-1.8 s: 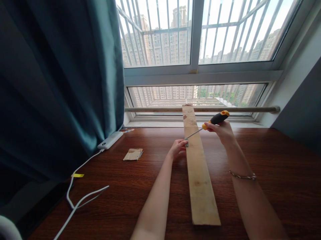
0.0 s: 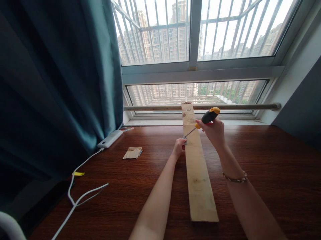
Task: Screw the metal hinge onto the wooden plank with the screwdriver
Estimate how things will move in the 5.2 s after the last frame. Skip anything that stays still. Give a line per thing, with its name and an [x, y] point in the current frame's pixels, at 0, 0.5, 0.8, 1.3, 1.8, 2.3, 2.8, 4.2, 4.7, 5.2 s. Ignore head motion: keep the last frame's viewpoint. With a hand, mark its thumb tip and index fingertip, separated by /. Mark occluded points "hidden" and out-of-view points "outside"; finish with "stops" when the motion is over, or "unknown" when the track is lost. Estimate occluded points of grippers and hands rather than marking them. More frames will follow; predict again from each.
right hand: [196, 120]/[204, 121] [198, 122]/[204, 119] [199, 118]/[207, 119] [197, 120]/[205, 121] [194, 123]/[203, 123] [196, 129]/[200, 124] [195, 122]/[201, 122] [193, 126]/[202, 125] [196, 127]/[202, 123] [197, 129]/[202, 122]

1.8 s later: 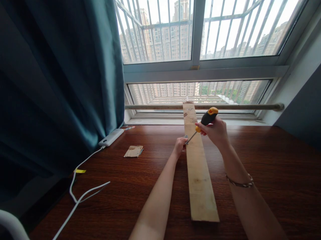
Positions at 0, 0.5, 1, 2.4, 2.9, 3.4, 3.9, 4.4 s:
right hand: [196, 122]/[205, 122] [197, 129]/[202, 123] [196, 122]/[203, 122] [195, 125]/[204, 124] [198, 127]/[204, 122] [199, 128]/[204, 121] [198, 126]/[205, 121] [192, 125]/[201, 126]

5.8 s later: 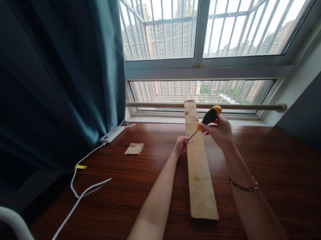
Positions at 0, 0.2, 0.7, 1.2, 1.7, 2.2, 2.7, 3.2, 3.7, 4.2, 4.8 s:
black and yellow screwdriver: [203, 123] [206, 123] [223, 127] [212, 143] [211, 143] [212, 138] stops
right hand: [198, 123]/[206, 121] [199, 119]/[210, 120] [219, 118]/[222, 124] [206, 140]/[210, 138] [205, 141]/[210, 140] [189, 136]/[192, 135] [187, 142]/[188, 142] [187, 140]/[189, 140] [189, 135]/[190, 133] stops

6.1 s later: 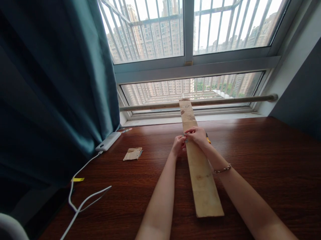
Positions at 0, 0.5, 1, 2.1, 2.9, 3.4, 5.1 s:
small metal hinge: [185, 137] [185, 136] [171, 132] [133, 156] stops
left hand: [187, 137]/[187, 139] [188, 137]/[186, 140] [175, 135]/[172, 136] [154, 142]/[156, 143] [173, 151]/[171, 151] [154, 149]/[154, 149] [190, 149]/[193, 155]
right hand: [185, 133]/[185, 132] [186, 131]/[187, 129] [198, 121]/[199, 121] [166, 148]/[168, 149] [168, 148]/[172, 149] [168, 149]/[171, 145] [201, 149]/[199, 153]

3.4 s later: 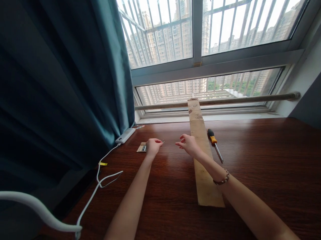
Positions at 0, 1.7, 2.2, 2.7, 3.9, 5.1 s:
black and yellow screwdriver: [214, 141] [214, 141] [214, 141] [214, 140] [189, 160] [158, 143]
long wooden plank: [202, 147] [204, 152] [186, 145] [137, 133] [134, 135] [134, 135]
left hand: [163, 144]/[163, 143] [195, 145]/[198, 151] [178, 141]/[181, 145] [132, 133]/[131, 134] [179, 162]/[185, 155] [158, 144]/[155, 144]
right hand: [175, 144]/[178, 141] [206, 146]/[205, 150] [201, 146]/[197, 146] [214, 146]/[217, 146] [195, 167]/[197, 168] [192, 160]/[198, 169]

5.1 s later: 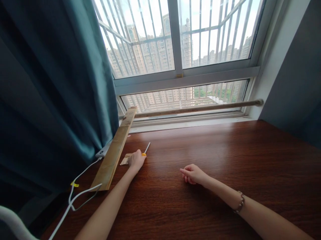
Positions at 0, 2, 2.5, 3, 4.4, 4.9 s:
left hand: [145, 155]/[141, 155] [185, 191]/[190, 174] [188, 194]/[194, 178] [182, 191]/[184, 169] [187, 182]/[193, 186] [187, 181]/[193, 186]

